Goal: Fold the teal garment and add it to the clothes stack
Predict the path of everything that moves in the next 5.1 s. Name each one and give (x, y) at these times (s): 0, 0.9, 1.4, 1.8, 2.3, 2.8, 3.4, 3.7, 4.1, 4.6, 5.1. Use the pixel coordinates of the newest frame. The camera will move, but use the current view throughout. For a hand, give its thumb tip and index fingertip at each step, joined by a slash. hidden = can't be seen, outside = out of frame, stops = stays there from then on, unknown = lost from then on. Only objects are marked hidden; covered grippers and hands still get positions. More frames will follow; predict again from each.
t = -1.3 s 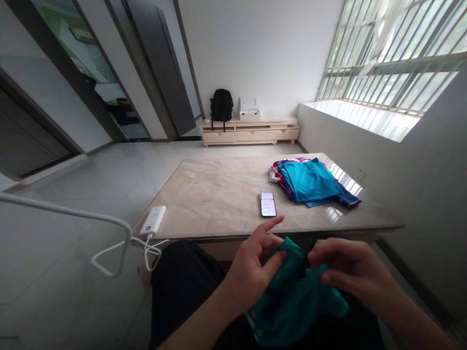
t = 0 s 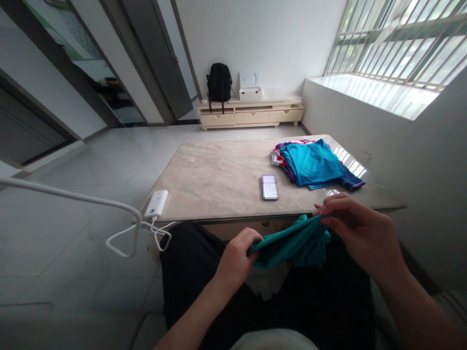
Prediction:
teal T-shirt: (292, 244) (296, 238) (327, 108) (328, 108) (314, 152) (312, 152) (321, 146) (275, 70) (214, 112) (216, 167) (216, 168)
stack of folded blue, purple and red clothes: (312, 163) (312, 163) (312, 163) (312, 163) (310, 173) (308, 172) (321, 165) (265, 105) (206, 139) (209, 175) (209, 175)
left hand: (258, 248)/(265, 247) (251, 230)/(264, 226) (303, 69)/(304, 76) (312, 129)/(311, 130) (297, 171)/(295, 169) (298, 161)/(299, 165) (295, 145)/(299, 148) (236, 72)/(245, 74) (190, 131)/(194, 135) (208, 161)/(201, 152) (218, 175)/(213, 169)
right hand: (321, 216)/(323, 215) (345, 221)/(343, 218) (394, 51)/(387, 55) (358, 119)/(359, 117) (347, 164)/(348, 167) unknown

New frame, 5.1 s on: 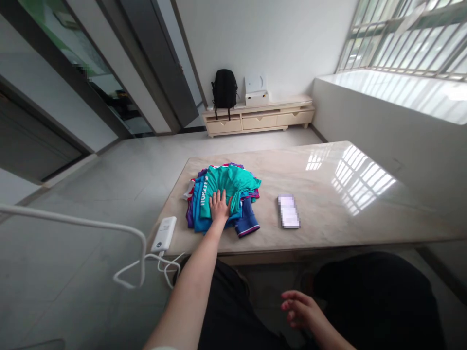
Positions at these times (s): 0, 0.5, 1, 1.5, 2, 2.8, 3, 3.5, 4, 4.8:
teal T-shirt: (229, 190) (238, 211) (266, 263) (309, 341) (302, 316) (290, 299) (286, 305) (276, 312) (284, 308) (286, 323)
left hand: (231, 198)/(225, 190) (256, 234)/(252, 235) (279, 269)/(281, 271) (305, 327)/(307, 310) (296, 288)/(295, 288) (264, 268)/(263, 274) (265, 269)/(263, 274) unknown
right hand: (287, 303)/(286, 298) (293, 285)/(286, 286) unknown

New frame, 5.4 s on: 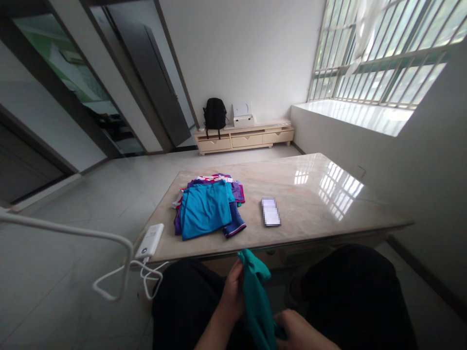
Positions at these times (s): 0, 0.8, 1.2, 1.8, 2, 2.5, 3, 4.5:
teal T-shirt: (258, 299) (264, 304) (268, 293) (284, 290) (294, 289) (302, 289) (294, 288) (311, 295)

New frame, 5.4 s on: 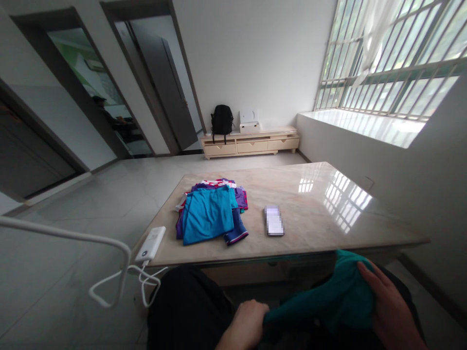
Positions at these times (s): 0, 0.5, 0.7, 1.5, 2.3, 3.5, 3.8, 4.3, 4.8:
teal T-shirt: (332, 299) (334, 290) (341, 284) (332, 280) (331, 294) (286, 343) (290, 335) (297, 312) (285, 311)
left hand: (264, 325)/(268, 328) (244, 311)/(250, 313) (235, 299)/(246, 300) (209, 248)/(211, 247) (310, 333)/(304, 309) (289, 327)/(292, 339) (287, 343)/(289, 330) (242, 318)/(249, 325) (220, 299)/(236, 297)
right hand: (356, 263)/(351, 257) (382, 255)/(381, 254) (419, 252)/(417, 246) (421, 258)/(415, 253) (367, 281)/(349, 267) (282, 331)/(271, 309) (295, 315)/(285, 315) (328, 277)/(317, 277) (316, 283)/(318, 290)

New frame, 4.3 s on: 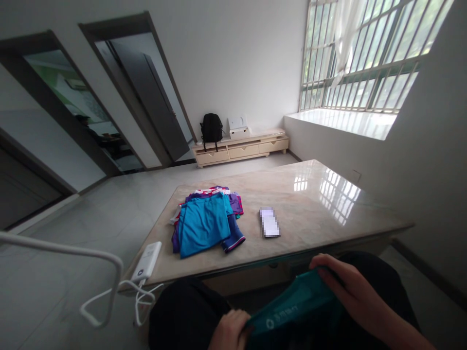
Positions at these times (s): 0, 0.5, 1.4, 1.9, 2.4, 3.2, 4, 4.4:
teal T-shirt: (296, 309) (284, 310) (280, 310) (279, 309) (282, 305) (281, 314) (270, 335) (278, 349)
left hand: (244, 324)/(252, 330) (220, 307)/(236, 303) (234, 311)/(237, 310) (232, 306)/(238, 301) (238, 308)/(243, 300) (222, 295)/(227, 293) (203, 297)/(203, 291) (285, 318)/(279, 325)
right hand: (319, 271)/(310, 272) (310, 278)/(313, 285) (314, 272)/(310, 271) (312, 278)/(312, 279) (317, 273)/(314, 271) (335, 295)/(329, 299) (368, 338)/(362, 337) (303, 344)/(290, 336)

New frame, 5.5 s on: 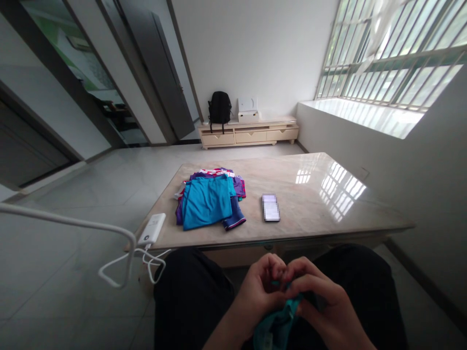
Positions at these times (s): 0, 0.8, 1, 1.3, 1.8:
teal T-shirt: (277, 324) (288, 290) (291, 284) (294, 285) (289, 320)
left hand: (295, 301)/(274, 280) (276, 287)/(274, 286) (270, 282)/(270, 284) (269, 288)/(273, 283) (254, 327)/(249, 296)
right hand: (291, 304)/(287, 303) (306, 271)/(302, 263) (310, 268)/(301, 255) (321, 268)/(312, 265) (308, 287)/(299, 290)

